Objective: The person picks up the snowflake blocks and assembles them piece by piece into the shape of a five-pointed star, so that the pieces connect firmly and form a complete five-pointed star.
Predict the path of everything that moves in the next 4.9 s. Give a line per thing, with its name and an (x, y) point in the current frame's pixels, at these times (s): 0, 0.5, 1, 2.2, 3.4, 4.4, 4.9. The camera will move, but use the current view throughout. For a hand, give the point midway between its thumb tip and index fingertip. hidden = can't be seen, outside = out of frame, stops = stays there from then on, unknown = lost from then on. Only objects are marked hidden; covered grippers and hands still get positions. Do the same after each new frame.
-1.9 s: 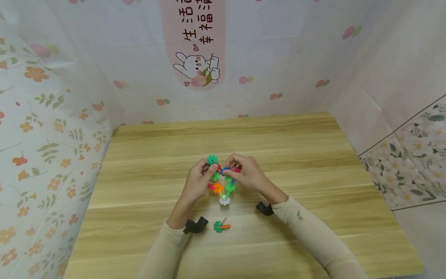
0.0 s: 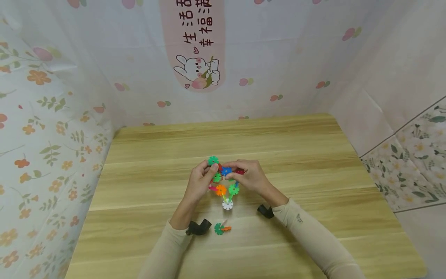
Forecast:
multicolored snowflake block star assembly: (226, 183) (226, 181) (223, 183) (196, 178) (224, 186) (224, 184) (222, 182)
small green, orange and white snowflake cluster: (222, 229) (222, 229) (222, 229) (221, 228) (225, 155) (233, 160) (229, 162)
left hand: (220, 167) (221, 165) (218, 168) (193, 166) (225, 174) (219, 171) (217, 171)
right hand: (227, 173) (226, 172) (226, 168) (222, 223) (225, 157) (232, 162) (228, 163)

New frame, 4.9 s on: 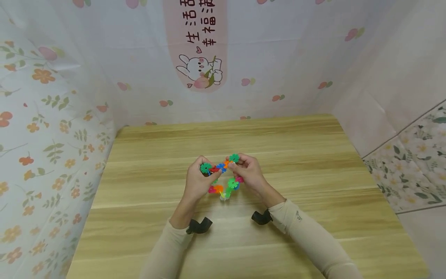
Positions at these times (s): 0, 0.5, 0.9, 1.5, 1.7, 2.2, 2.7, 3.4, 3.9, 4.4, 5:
multicolored snowflake block star assembly: (224, 181) (219, 194) (201, 189) (204, 184) (205, 184) (206, 185) (226, 188) stops
small green, orange and white snowflake cluster: (231, 161) (220, 171) (195, 169) (193, 163) (196, 163) (196, 166) (205, 162) (216, 157) (213, 161) (210, 160) (210, 160)
white snowflake block: hidden hidden (204, 166) (208, 166) (209, 166) (213, 165) (216, 157) (214, 166) (219, 169) (224, 165) (224, 163)
left hand: (219, 170) (221, 176) (200, 173) (199, 172) (202, 170) (203, 172) (224, 168) (221, 166) (219, 166) (215, 164) (216, 164)
right hand: (230, 163) (222, 174) (215, 165) (211, 170) (205, 170) (214, 167) (218, 157) (217, 166) (220, 170) (225, 166) (224, 164)

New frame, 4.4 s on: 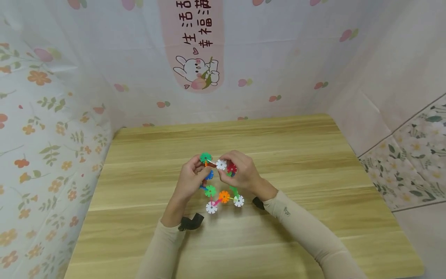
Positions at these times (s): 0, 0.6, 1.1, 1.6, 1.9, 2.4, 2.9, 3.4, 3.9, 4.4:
small green, orange and white snowflake cluster: (207, 160) (207, 161) (207, 160) (208, 161) (206, 164) (206, 165) (209, 168) (203, 169) (207, 165) (210, 165)
white snowflake block: (221, 165) (221, 164) (220, 165) (221, 166) (220, 167) (217, 170) (222, 176) (218, 172) (221, 169) (223, 168)
left hand: (213, 165) (213, 164) (214, 163) (216, 165) (218, 169) (215, 170) (218, 174) (214, 172) (217, 168) (220, 169)
right hand: (222, 166) (222, 164) (220, 168) (221, 169) (220, 171) (218, 169) (221, 182) (225, 175) (230, 165) (231, 163)

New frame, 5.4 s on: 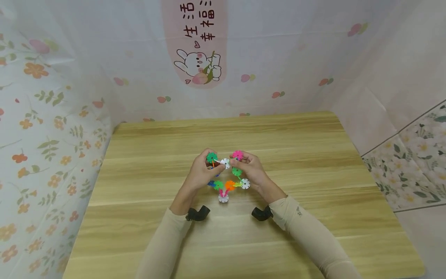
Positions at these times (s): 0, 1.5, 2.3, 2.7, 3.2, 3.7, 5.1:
multicolored snowflake block star assembly: (226, 178) (236, 184) (234, 179) (235, 184) (236, 189) (234, 173) (231, 150)
small green, orange and white snowflake cluster: (213, 160) (234, 166) (234, 160) (232, 165) (232, 170) (233, 153) (242, 132)
white snowflake block: (225, 164) (241, 174) (241, 169) (240, 174) (241, 178) (240, 163) (242, 145)
left hand: (223, 163) (220, 177) (218, 171) (218, 179) (220, 182) (215, 164) (233, 165)
right hand: (232, 159) (255, 170) (255, 169) (254, 173) (255, 175) (253, 168) (243, 161)

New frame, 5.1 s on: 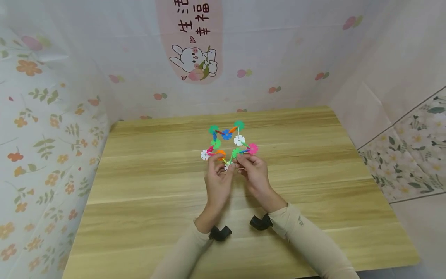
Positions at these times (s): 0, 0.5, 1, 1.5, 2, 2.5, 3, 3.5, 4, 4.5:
small green, orange and white snowflake cluster: (238, 128) (237, 130) (239, 132) (239, 132) (240, 130) (238, 132) (237, 133) (237, 133) (237, 137) (231, 136)
white snowflake block: (239, 140) (237, 142) (238, 145) (239, 145) (243, 142) (237, 146) (237, 146) (236, 147) (236, 146) (232, 148)
left hand: (231, 161) (231, 165) (231, 167) stops
right hand: (240, 156) (238, 161) (239, 163) (239, 163) (246, 159) (237, 164) (237, 165) (237, 167) (239, 164) (235, 168)

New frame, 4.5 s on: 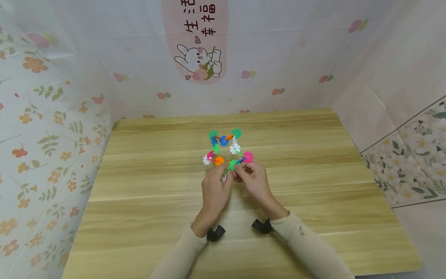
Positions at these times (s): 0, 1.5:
multicolored snowflake block star assembly: (226, 153) (234, 188)
small green, orange and white snowflake cluster: (235, 136) (229, 170)
white snowflake block: (235, 149) (238, 177)
left hand: (232, 170) (213, 182)
right hand: (238, 169) (253, 191)

